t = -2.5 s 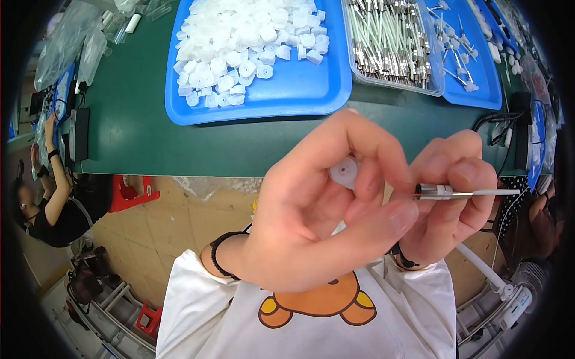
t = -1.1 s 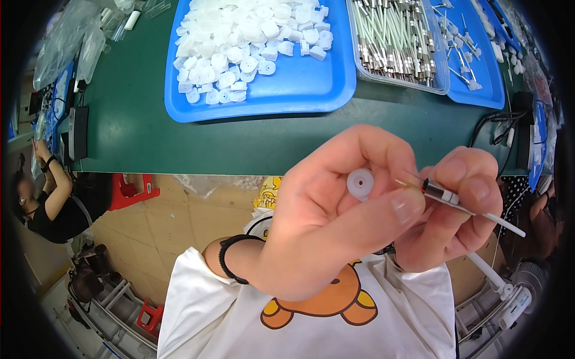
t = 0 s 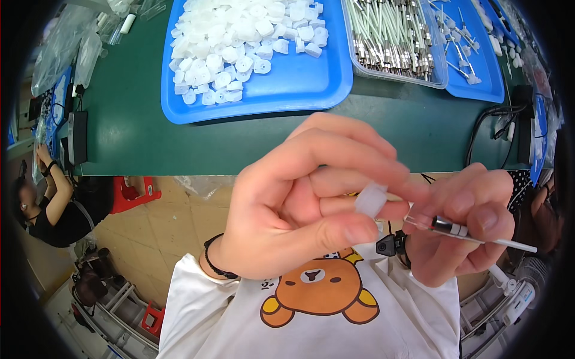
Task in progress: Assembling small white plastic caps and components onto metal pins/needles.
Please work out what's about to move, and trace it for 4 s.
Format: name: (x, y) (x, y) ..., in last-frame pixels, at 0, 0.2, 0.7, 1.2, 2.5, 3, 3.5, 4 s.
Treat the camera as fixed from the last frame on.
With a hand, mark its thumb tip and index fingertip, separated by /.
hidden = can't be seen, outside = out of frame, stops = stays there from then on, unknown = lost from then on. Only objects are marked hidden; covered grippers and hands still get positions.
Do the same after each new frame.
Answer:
white plastic cap: (371, 199) (368, 194) (359, 181) (371, 206) (384, 221) (383, 218) (411, 167) (407, 183)
metal pin with pale tube: (469, 236) (466, 231) (447, 236) (440, 242) (438, 240) (431, 230) (427, 139) (420, 150)
left hand: (384, 218)/(377, 143) (365, 233)/(353, 183) (357, 199)/(343, 145) (373, 234)/(352, 171) (373, 239)/(366, 199) (372, 234)/(377, 193) (389, 202)/(404, 137) (375, 185)/(390, 155)
right hand: (459, 242)/(484, 209) (456, 239)/(477, 203) (424, 265)/(441, 214) (425, 243)/(436, 221) (407, 215)/(420, 216) (415, 216)/(424, 210) (436, 146)/(397, 127) (428, 155)/(389, 142)

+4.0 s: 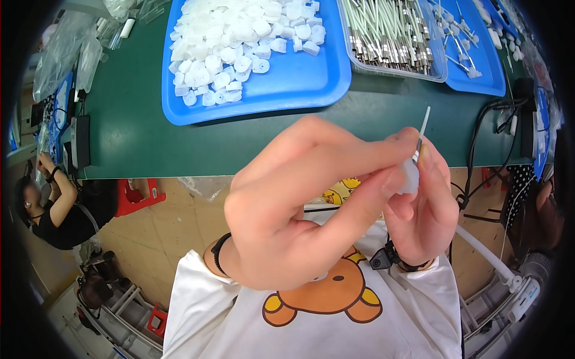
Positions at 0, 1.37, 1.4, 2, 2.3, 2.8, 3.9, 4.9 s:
white plastic cap: (407, 178) (423, 120) (444, 103) hidden hidden hidden hidden hidden
metal pin with pale tube: (420, 144) (456, 98) (471, 82) hidden hidden hidden hidden hidden
white plastic cap: hidden hidden hidden hidden (258, 65) (356, 128) (380, 196) (380, 184)
metal pin with pale tube: hidden hidden hidden hidden (420, 26) (469, 134) (453, 237) (439, 230)
left hand: (374, 180)/(388, 149) (362, 146)/(360, 105) (349, 130)/(345, 91) (269, 58)/(266, 47) (263, 64)/(262, 54) (348, 153)/(345, 88) (359, 202)/(378, 173) (360, 189)/(379, 165)
right hand: (429, 149)/(387, 137) (454, 104)/(435, 96) (468, 88)/(450, 79) (382, 46)/(385, 34) (428, 46)/(425, 27) (468, 142)/(459, 105) (411, 239)/(475, 234) (411, 235)/(449, 221)

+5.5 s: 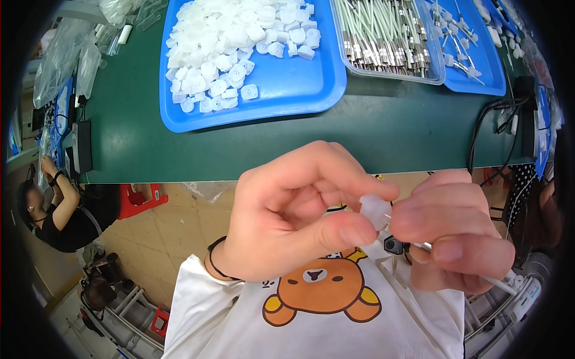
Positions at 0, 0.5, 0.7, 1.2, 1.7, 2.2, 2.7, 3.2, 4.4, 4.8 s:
white plastic cap: (375, 211) (375, 210) (391, 199) (393, 167) (392, 179) (384, 187) (395, 114) hidden hidden hidden
metal pin with pale tube: (429, 248) (418, 241) (435, 178) (413, 143) (415, 154) (425, 180) (434, 96) hidden hidden hidden
white plastic cap: hidden hidden hidden hidden hidden hidden hidden hidden (337, 201) (307, 180)
metal pin with pale tube: hidden hidden hidden hidden hidden hidden hidden hidden (469, 199) (452, 198)
left hand: (360, 236)/(371, 187) (372, 238)/(374, 200) (356, 204)/(363, 173) (375, 184)/(371, 147) (370, 180)/(364, 162) (374, 189)/(356, 165) (359, 126)/(338, 75) (254, 82)/(255, 64) (305, 216)/(305, 160) (354, 240)/(342, 185)
right hand: (398, 245)/(441, 254) (401, 242)/(440, 230) (434, 189)/(432, 154) (428, 150)/(398, 124) (429, 155)/(404, 132) (416, 201)/(430, 165) (442, 104)/(427, 73) (391, 41)/(397, 34) (452, 203)/(490, 158) (445, 221)/(460, 160)

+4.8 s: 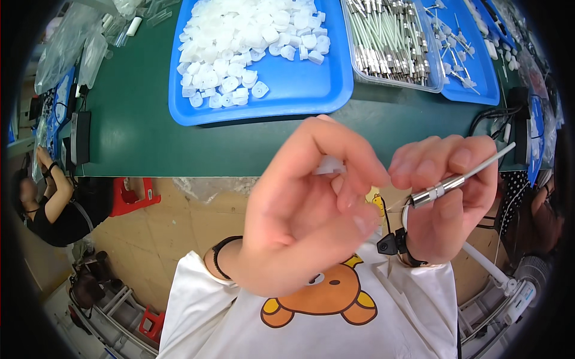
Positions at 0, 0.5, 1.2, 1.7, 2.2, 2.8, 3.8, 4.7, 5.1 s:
white plastic cap: (330, 166) (350, 188) (338, 173) (347, 172) (351, 173) (345, 180) (332, 203) hidden hidden
metal pin with pale tube: (454, 182) (453, 189) (412, 151) (405, 149) (405, 149) (408, 156) (415, 221) (375, 204) (372, 200)
left hand: (373, 220)/(359, 172) (388, 247)/(386, 208) (379, 203)/(372, 194) (383, 197)/(374, 191) (382, 196)/(372, 191) (382, 211)/(371, 206) (382, 227)/(380, 202) (363, 227)/(355, 198) (358, 218)/(351, 194)
right hand: (450, 200)/(458, 152) (466, 198)/(455, 158) (424, 162)/(382, 131) (417, 162)/(376, 130) (414, 159)/(375, 131) (425, 160)/(379, 138) (380, 234)/(412, 209) (407, 194)/(391, 188) (397, 188)/(380, 185)

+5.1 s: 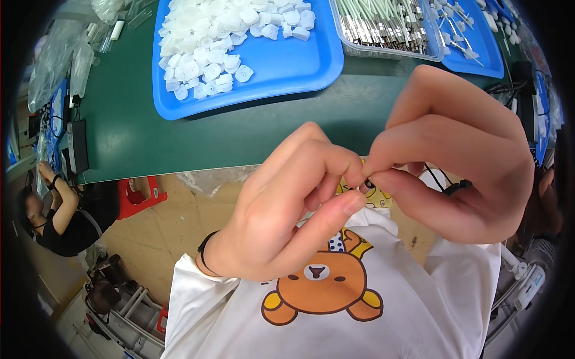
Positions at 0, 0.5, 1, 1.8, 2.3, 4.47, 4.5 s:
white plastic cap: hidden hidden (319, 180) (348, 165) (368, 191) (369, 204) (369, 205)
metal pin with pale tube: (369, 184) (370, 182) (371, 179) (475, 184) (450, 227) (420, 243) (420, 243)
left hand: (355, 205)/(346, 178) (357, 200)/(351, 178) (359, 194)/(357, 172) (351, 167)/(364, 110) (342, 190)/(361, 141) (365, 236)/(367, 180) (365, 236)/(368, 179)
right hand: (397, 168)/(377, 165) (389, 170)/(378, 158) (385, 171)/(379, 152) (459, 218)/(481, 169) (413, 261)/(456, 208) (393, 254)/(430, 232) (393, 254)/(430, 233)

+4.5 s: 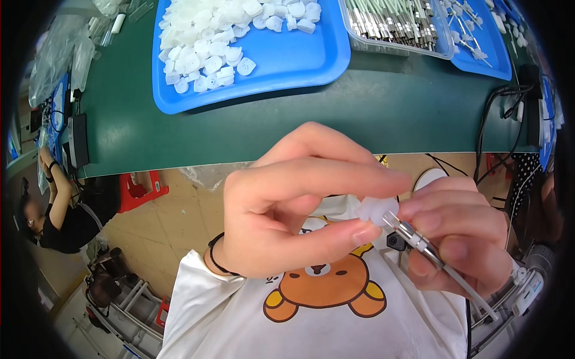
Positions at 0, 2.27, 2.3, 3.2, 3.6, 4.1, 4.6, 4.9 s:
white plastic cap: (377, 210) (381, 205) (381, 205) (377, 227) (376, 235) (386, 217) (404, 181) (394, 193)
metal pin with pale tube: (429, 253) (442, 236) (442, 236) (440, 244) (438, 246) (431, 212) (424, 145) (416, 152)
left hand: (371, 243)/(377, 183) (371, 234)/(376, 175) (371, 234)/(376, 175) (387, 240)/(373, 204) (379, 235)/(369, 213) (379, 233)/(383, 192) (387, 201)/(394, 145) (374, 182)/(385, 164)
right hand: (400, 262)/(442, 244) (417, 247)/(464, 224) (417, 247)/(464, 224) (410, 260)/(447, 238) (409, 264)/(443, 240) (415, 226)/(435, 196) (432, 141)/(395, 147) (429, 148)/(393, 157)

